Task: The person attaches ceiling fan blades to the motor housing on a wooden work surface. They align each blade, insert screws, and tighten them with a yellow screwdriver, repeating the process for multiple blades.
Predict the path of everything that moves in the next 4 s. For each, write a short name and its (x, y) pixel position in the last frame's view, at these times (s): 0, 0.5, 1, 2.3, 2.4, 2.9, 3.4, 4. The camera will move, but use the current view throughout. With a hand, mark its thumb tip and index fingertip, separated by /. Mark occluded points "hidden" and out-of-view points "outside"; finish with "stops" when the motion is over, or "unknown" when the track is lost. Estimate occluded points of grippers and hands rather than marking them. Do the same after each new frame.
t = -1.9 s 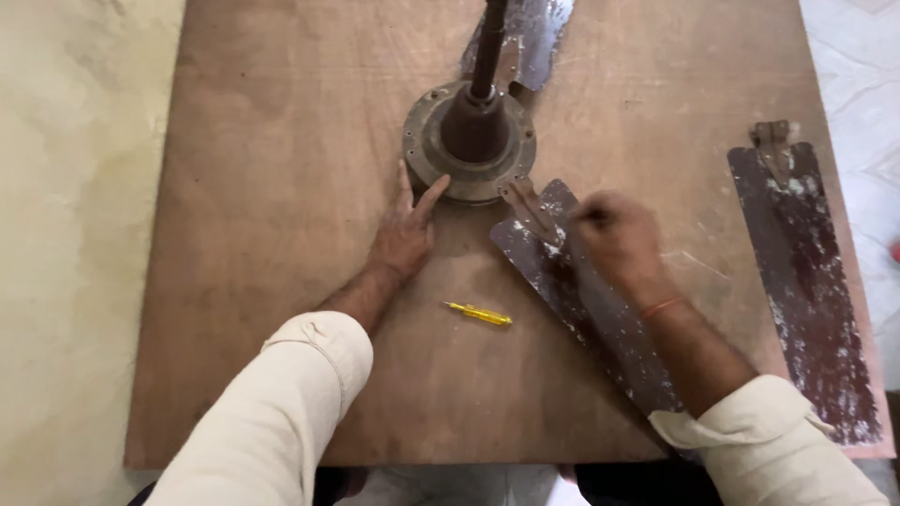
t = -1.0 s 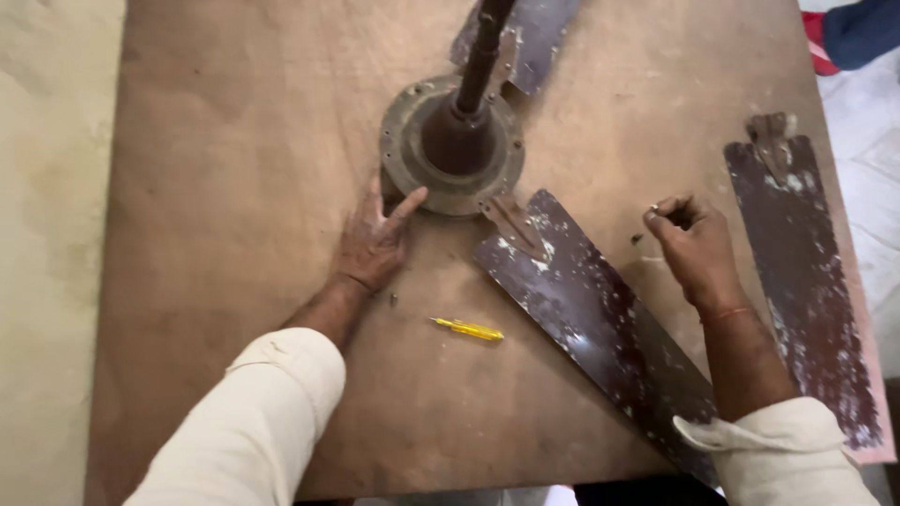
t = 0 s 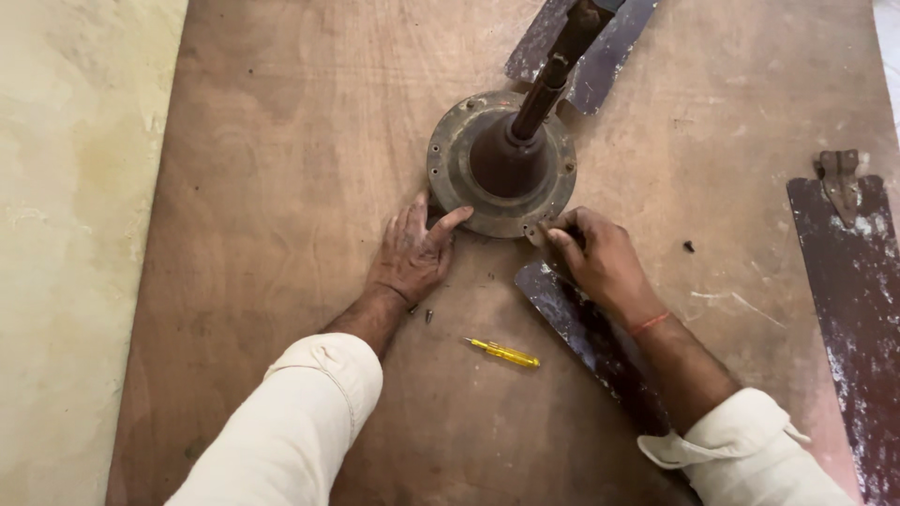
small dark screw: (547, 228) (555, 212) stops
right hand: (554, 232)/(559, 228) (556, 216)/(561, 211) (565, 210)/(561, 197) (556, 212)/(555, 201) (555, 213)/(555, 202) (544, 217)/(556, 197) (549, 215)/(554, 208) (551, 214)/(556, 196)

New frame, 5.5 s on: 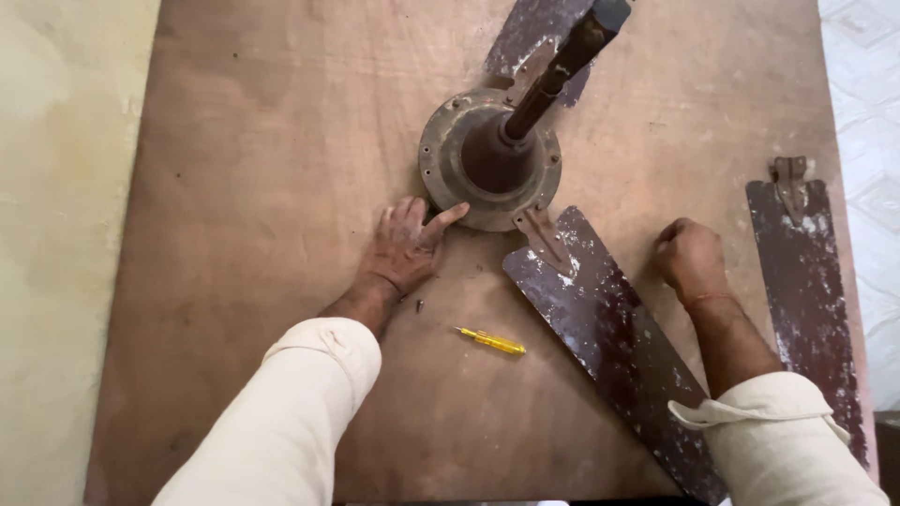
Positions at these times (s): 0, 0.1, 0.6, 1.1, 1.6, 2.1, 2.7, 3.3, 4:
small dark screw: (658, 246) (637, 239) (529, 220) (520, 214) stops
right hand: (662, 242)/(658, 237) (639, 244)/(636, 235) (532, 225)/(531, 210) (522, 216)/(525, 211) (520, 218)/(518, 211) (520, 224)/(518, 216) (513, 220)/(517, 212) stops

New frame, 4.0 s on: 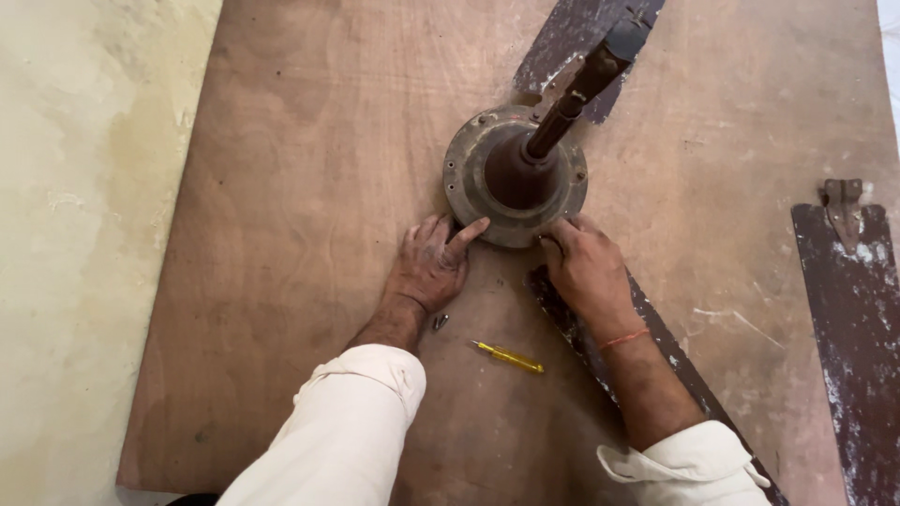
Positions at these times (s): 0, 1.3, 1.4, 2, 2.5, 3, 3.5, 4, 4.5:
yellow screwdriver: (509, 357) (512, 317) (545, 275) (573, 235) (572, 239) stops
right hand: (541, 241)/(544, 224) (538, 343)/(545, 334) (565, 304)/(571, 296) (583, 245)/(588, 225) (588, 244)/(585, 209) (590, 242)/(585, 210) (583, 244)/(581, 224) (572, 250)/(572, 235) (577, 244)/(587, 230)

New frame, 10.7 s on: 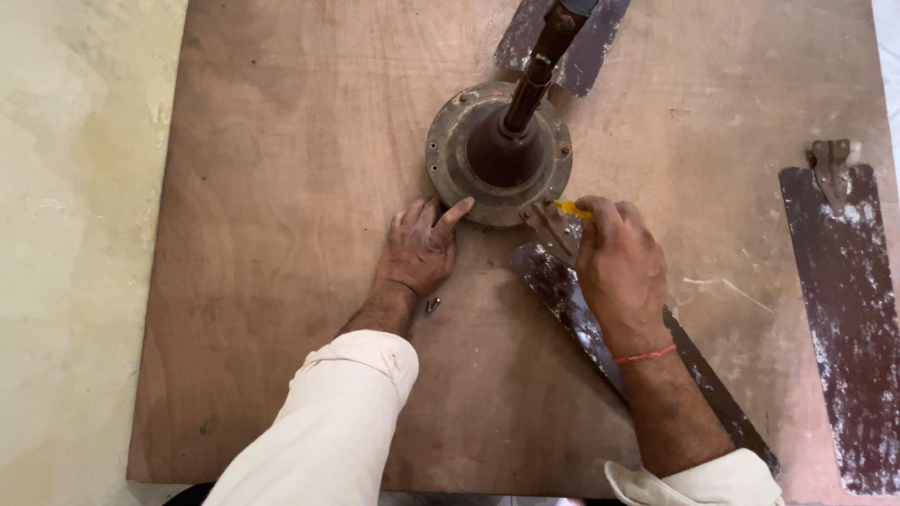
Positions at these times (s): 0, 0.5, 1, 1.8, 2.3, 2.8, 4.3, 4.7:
right hand: (589, 219)/(583, 202) (572, 213)/(589, 212) (569, 215)/(587, 210) (576, 218)/(589, 208) (579, 221)/(595, 209) (572, 199)/(586, 196) (573, 188)/(591, 189) (573, 192)/(585, 184)

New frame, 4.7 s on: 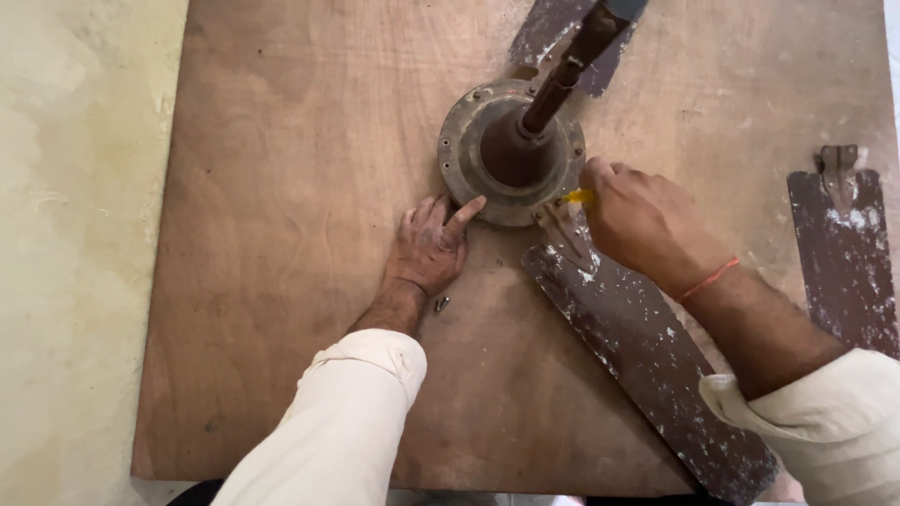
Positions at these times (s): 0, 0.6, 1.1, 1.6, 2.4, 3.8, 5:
yellow screwdriver: (579, 197) (576, 197) (578, 194) (580, 193) (570, 199) (562, 211) (553, 214)
right hand: (588, 195)/(599, 186) (579, 194)/(602, 193) (591, 189)/(604, 186) (600, 189)/(590, 189) (579, 192)/(608, 205) (587, 206)/(562, 204) (555, 209)/(586, 212)

